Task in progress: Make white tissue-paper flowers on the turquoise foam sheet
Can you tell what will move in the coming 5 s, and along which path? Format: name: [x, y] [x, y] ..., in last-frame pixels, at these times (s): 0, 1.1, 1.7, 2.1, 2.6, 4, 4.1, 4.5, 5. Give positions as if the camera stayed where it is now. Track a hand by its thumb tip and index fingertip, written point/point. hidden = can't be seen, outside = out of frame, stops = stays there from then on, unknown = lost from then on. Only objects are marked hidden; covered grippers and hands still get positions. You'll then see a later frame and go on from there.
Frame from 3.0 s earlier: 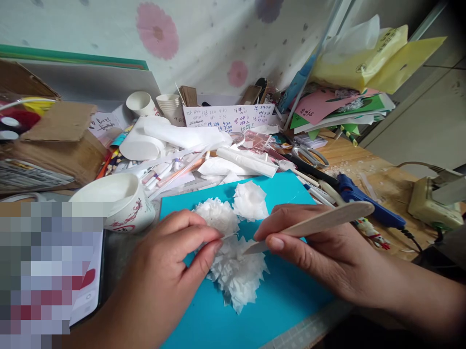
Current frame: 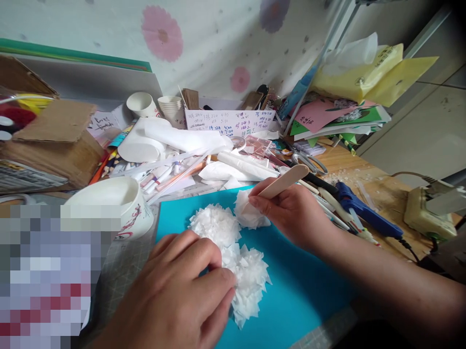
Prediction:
wooden craft stick: [278, 185] [290, 214] [271, 227] [304, 206] [317, 181] [308, 204] [308, 204] [301, 211] [283, 228]
left hand: [223, 276]/[228, 294] [224, 279]/[234, 291] [223, 278]/[228, 292] [218, 278]/[229, 274] [225, 281]/[239, 284] [224, 281]/[234, 290] [223, 280]/[239, 285] [228, 286]/[244, 280] [226, 288]/[240, 295]
right hand: [251, 199]/[251, 205] [254, 242]/[254, 252] [246, 257]/[247, 267] [265, 232]/[269, 241] [277, 192]/[277, 200] [269, 234]/[274, 239] [268, 232]/[272, 239] [264, 239]/[270, 250] [251, 254]/[254, 264]

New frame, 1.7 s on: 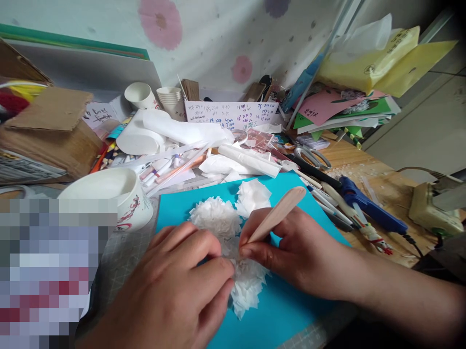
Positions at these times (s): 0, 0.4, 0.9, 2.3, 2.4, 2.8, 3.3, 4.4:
wooden craft stick: [272, 220] [307, 197] [320, 173] [312, 195] [311, 195] [303, 202] [284, 221] [317, 189]
left hand: [222, 271]/[228, 284] [217, 270]/[229, 267] [224, 274]/[238, 276] [223, 274]/[234, 282] [222, 272]/[239, 277] [228, 278]/[243, 273] [225, 280]/[240, 287] [225, 274]/[243, 261]
right hand: [245, 250]/[247, 260] [266, 224]/[269, 234] [279, 185]/[279, 193] [270, 226]/[275, 232] [269, 224]/[273, 232] [264, 232]/[271, 243] [251, 247]/[254, 257] [280, 204]/[284, 216]

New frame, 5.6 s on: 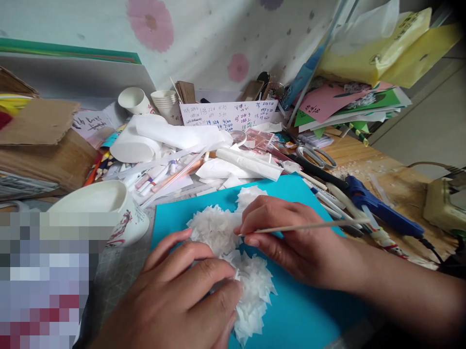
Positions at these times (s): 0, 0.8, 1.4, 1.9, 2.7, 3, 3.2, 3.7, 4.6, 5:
wooden craft stick: [300, 228] [298, 216] [272, 230] [340, 175] [320, 189] [304, 214] [298, 223] [289, 232] [346, 181] [328, 198]
small white tissue square: [232, 233] [245, 269] [239, 270] hidden hidden hidden hidden hidden hidden hidden
small white tissue square: hidden hidden hidden hidden [253, 219] [245, 269] [244, 271] [241, 268] hidden hidden
left hand: [223, 292]/[241, 301] [221, 291]/[239, 304] [215, 293]/[233, 294] [227, 305]/[252, 285] [231, 298]/[252, 285] [228, 298]/[237, 303] [223, 299]/[234, 307] [223, 296]/[239, 302] [231, 312]/[254, 269] [230, 314]/[249, 288]
right hand: [248, 242]/[245, 244] [260, 252]/[263, 259] [244, 262]/[246, 269] [285, 197]/[284, 208] [269, 219]/[270, 232] [266, 258]/[275, 268] [264, 262]/[272, 272] [253, 272]/[257, 277] [292, 201]/[289, 211] [273, 210]/[269, 215]

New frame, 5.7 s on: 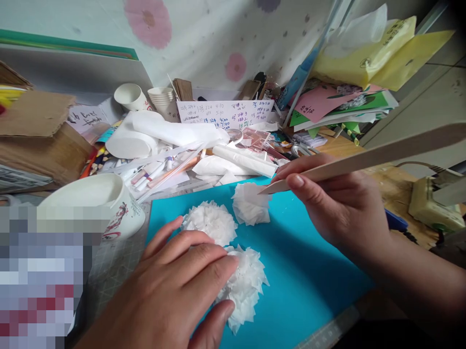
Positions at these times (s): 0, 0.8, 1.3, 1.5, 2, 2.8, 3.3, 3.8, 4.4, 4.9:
wooden craft stick: [360, 161] [315, 175] [298, 176] [299, 174] [340, 168] [314, 168] [310, 227] [303, 200] [289, 200] [304, 197]
small white tissue square: hidden hidden hidden hidden hidden [248, 211] [232, 261] [234, 253] [234, 252] [243, 260]
left hand: [230, 291]/[244, 274] [223, 293]/[240, 276] [226, 291]/[241, 278] [224, 291]/[239, 279] [225, 292]/[239, 278] [228, 297]/[235, 284] [228, 291]/[234, 288] [220, 296]/[236, 305] [221, 286]/[243, 271] [224, 293]/[242, 290]
right hand: [282, 182]/[275, 194] [272, 197]/[271, 207] [263, 197]/[264, 208] [265, 194]/[266, 205] [275, 194]/[269, 206] [287, 178]/[281, 187] [262, 265]/[255, 271] [260, 233]/[258, 248] [254, 236]/[255, 249] [266, 233]/[266, 246]

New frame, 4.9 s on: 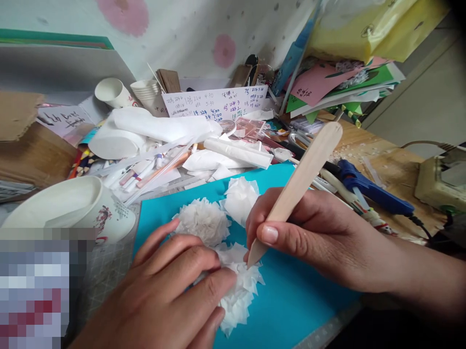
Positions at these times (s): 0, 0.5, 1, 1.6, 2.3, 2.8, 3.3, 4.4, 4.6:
wooden craft stick: [297, 189] [299, 183] [287, 205] [283, 211] [260, 212] [281, 213] [364, 217] [278, 270] [251, 247]
small white tissue square: [234, 260] [231, 253] [224, 264] [225, 262] hidden hidden hidden hidden hidden
left hand: [217, 294]/[237, 290] [215, 296]/[234, 279] [218, 291]/[226, 291] [212, 291]/[230, 291] [214, 293]/[227, 293] [196, 270]/[214, 285] [201, 289]/[229, 300] [213, 279]/[229, 252] [212, 279]/[225, 248]
right hand: [256, 231]/[257, 246] [252, 228]/[256, 244] [241, 249]/[242, 263] [241, 261]/[248, 273] [223, 252]/[233, 259] [245, 245]/[244, 252] [331, 238]/[321, 254] [286, 262]/[251, 240] [261, 262]/[239, 240]

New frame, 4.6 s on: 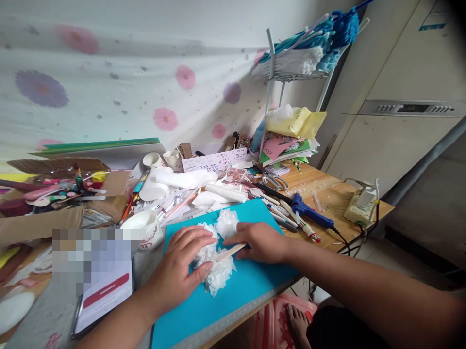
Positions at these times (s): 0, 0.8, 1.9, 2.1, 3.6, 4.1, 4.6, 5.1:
wooden craft stick: [233, 250] [351, 200] [256, 252] [255, 207] [309, 221] [270, 238] [255, 235] [269, 263]
turquoise foam sheet: [223, 262] [223, 262] [223, 262] [223, 262] [258, 268] [224, 264] [209, 256] [208, 262]
left hand: [209, 259]/[216, 243] [222, 261]/[226, 245] outside [161, 342]/[163, 309] [165, 251]/[175, 242] [223, 287]/[231, 283] [227, 299]/[237, 277] [230, 313]/[248, 295]
right hand: [238, 258]/[226, 247] [324, 213]/[324, 220] [269, 250]/[264, 252] [258, 218]/[256, 209] [294, 239]/[296, 239] [264, 258]/[268, 255] [250, 245]/[261, 249] [268, 269]/[272, 274]

